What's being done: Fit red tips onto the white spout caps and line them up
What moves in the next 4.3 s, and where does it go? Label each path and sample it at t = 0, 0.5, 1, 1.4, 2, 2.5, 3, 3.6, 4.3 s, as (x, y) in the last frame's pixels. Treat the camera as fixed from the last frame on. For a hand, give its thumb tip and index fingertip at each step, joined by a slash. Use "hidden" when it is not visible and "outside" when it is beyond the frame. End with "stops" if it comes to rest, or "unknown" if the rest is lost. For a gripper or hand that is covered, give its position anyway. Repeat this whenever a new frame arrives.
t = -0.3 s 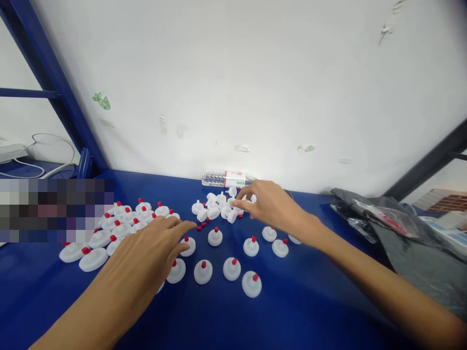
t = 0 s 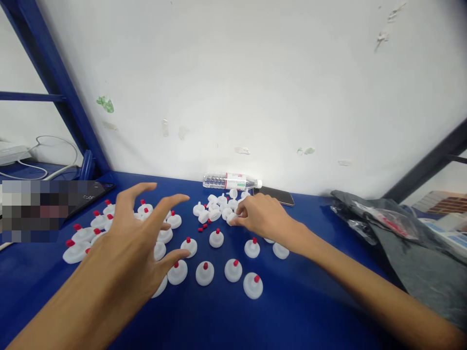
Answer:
white spout cap: hidden hidden (212, 223) (210, 225) (210, 228) (216, 232) (218, 236) (250, 219) (249, 229)
left hand: (181, 239)/(183, 203) (203, 228)/(201, 201) (222, 232)/(215, 212) (224, 230)/(217, 212) (214, 232)/(217, 215) (215, 236)/(225, 218) (221, 236)/(222, 222) (217, 226)/(214, 197) (217, 232)/(224, 210)
right hand: (231, 222)/(240, 219) (233, 222)/(240, 222) (241, 217)/(244, 228) (265, 241)/(255, 238) (245, 221)/(235, 222) (228, 244)/(209, 219) (218, 239)/(210, 223) (244, 213)/(247, 223) (258, 205)/(262, 204)

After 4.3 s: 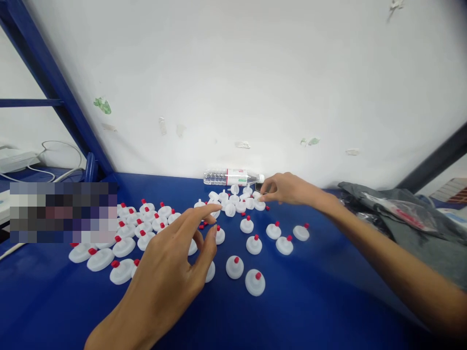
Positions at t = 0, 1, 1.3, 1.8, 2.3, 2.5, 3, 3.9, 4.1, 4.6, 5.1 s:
white spout cap: hidden (216, 226) (216, 226) (214, 224) (244, 205) (262, 210) (259, 216) stops
white spout cap: hidden hidden hidden hidden hidden hidden hidden (210, 216) (211, 218) (213, 226) (208, 225)
small red tip: (267, 208) hidden hidden (229, 203) (246, 192) (261, 202) (261, 209) stops
left hand: (213, 229)/(220, 207) (223, 234)/(223, 211) (221, 232)/(222, 210) (217, 228)/(208, 187) (219, 225)/(207, 184) (210, 221)/(206, 189) (212, 222)/(211, 193) (221, 223)/(213, 200) (221, 225)/(215, 208) (220, 230)/(212, 212) (217, 229)/(211, 216)
right hand: (259, 201)/(264, 199) (276, 207)/(277, 207) (277, 205)/(275, 208) (229, 214)/(224, 208) (244, 203)/(242, 200) (263, 207)/(262, 205) (257, 197)/(262, 197) (245, 182)/(240, 186) (260, 191)/(258, 191) (263, 201)/(262, 203) (267, 203)/(268, 205)

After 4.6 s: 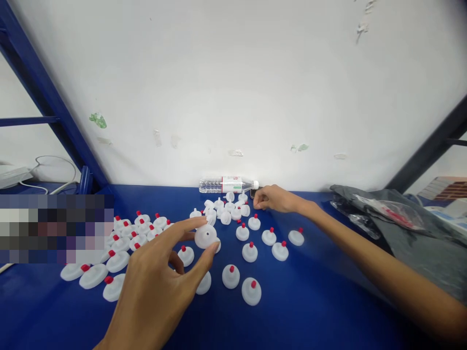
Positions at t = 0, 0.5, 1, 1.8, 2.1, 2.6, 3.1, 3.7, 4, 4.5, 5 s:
white spout cap: (207, 236) (202, 236) (203, 241) (247, 194) (267, 216) hidden hidden (269, 219) stops
white spout cap: hidden hidden hidden hidden (245, 211) (247, 211) (207, 233) (192, 229) (196, 230) (198, 234) (202, 235)
small red tip: hidden (261, 207) (258, 200) (250, 185) (269, 209) hidden hidden hidden hidden hidden hidden
small red tip: hidden hidden hidden hidden hidden hidden hidden hidden hidden (253, 206) (220, 221)
left hand: (214, 241)/(206, 223) (211, 240)/(205, 226) (212, 242)/(204, 230) (206, 233)/(204, 219) (204, 235)/(205, 229) (203, 235)/(205, 233) (213, 238)/(206, 217) (195, 236)/(204, 220) (205, 237)/(207, 227) (208, 236)/(204, 215) (208, 239)/(206, 214)
right hand: (258, 208)/(257, 210) (262, 209)/(264, 211) (243, 195)/(238, 196) (247, 194)/(249, 192) (268, 217)/(270, 212) (243, 215)/(246, 211) (210, 235)/(201, 207) (251, 198)/(245, 202) (248, 201)/(247, 207) (256, 209)/(255, 210) (227, 225)/(222, 223)

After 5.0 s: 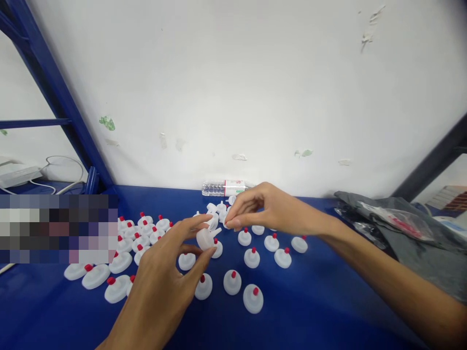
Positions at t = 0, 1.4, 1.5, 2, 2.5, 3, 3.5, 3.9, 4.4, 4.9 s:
white spout cap: (206, 238) (213, 240) (226, 232) (272, 214) stops
white spout cap: hidden hidden hidden (245, 210) (243, 209) (250, 204) (214, 234) (211, 235) (209, 237) (207, 242)
left hand: (212, 242)/(211, 217) (220, 245)/(217, 219) (221, 245)/(215, 216) (212, 239)/(209, 220) (211, 240)/(211, 225) (212, 241)/(211, 225) (215, 245)/(217, 220) (218, 244)/(215, 221) (218, 243)/(214, 223) (215, 246)/(209, 231)
right hand: (232, 229)/(226, 226) (228, 233)/(213, 236) (236, 220)/(224, 225) (273, 212)/(270, 214) (250, 206)/(240, 207) (253, 208)/(253, 205) (229, 220)/(223, 222) (255, 197)/(244, 195) (245, 215)/(242, 217) (243, 219)/(242, 223)

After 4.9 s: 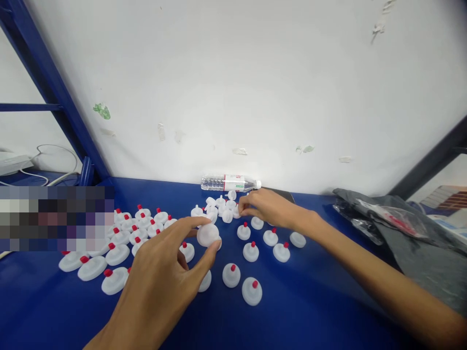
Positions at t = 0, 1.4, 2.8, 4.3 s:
white spout cap: (208, 235) (263, 197) (290, 221) (290, 221)
white spout cap: (246, 198) (246, 198) (241, 201) (208, 233)
left hand: (214, 240)/(209, 225) (209, 233)/(211, 213) (212, 235)/(211, 212) (216, 238)/(213, 222)
right hand: (243, 214)/(241, 218) (266, 203)/(266, 204) (245, 196)/(241, 198) (248, 214)/(248, 215)

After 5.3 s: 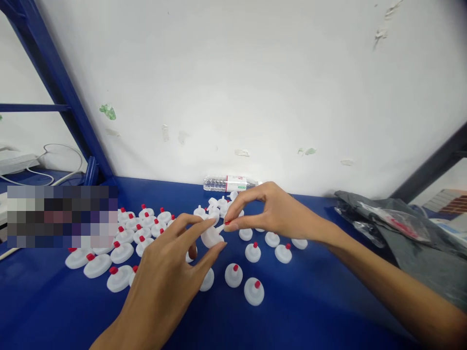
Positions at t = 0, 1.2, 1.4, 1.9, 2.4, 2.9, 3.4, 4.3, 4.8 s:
white spout cap: (212, 236) (216, 241) (216, 242) (253, 190) (262, 203) (260, 211) (260, 212) hidden hidden
white spout cap: hidden hidden hidden (236, 214) (236, 214) (236, 214) (236, 214) (231, 211) (182, 215)
small red tip: (227, 223) hidden hidden (257, 185) hidden hidden hidden hidden hidden
left hand: (220, 239)/(219, 221) (228, 247)/(230, 228) (223, 246)/(228, 222) (212, 238)/(220, 210) (211, 237)/(224, 218) (212, 237)/(223, 225) (212, 237)/(224, 228) (216, 232)/(211, 207) (195, 222)/(191, 202)
right hand: (227, 230)/(225, 228) (231, 233)/(218, 238) (231, 239)/(212, 246) (259, 187)/(254, 194) (263, 198)/(260, 206) (261, 207)/(258, 215) (256, 204)/(256, 207) (234, 205)/(236, 208) (238, 202)/(235, 203)

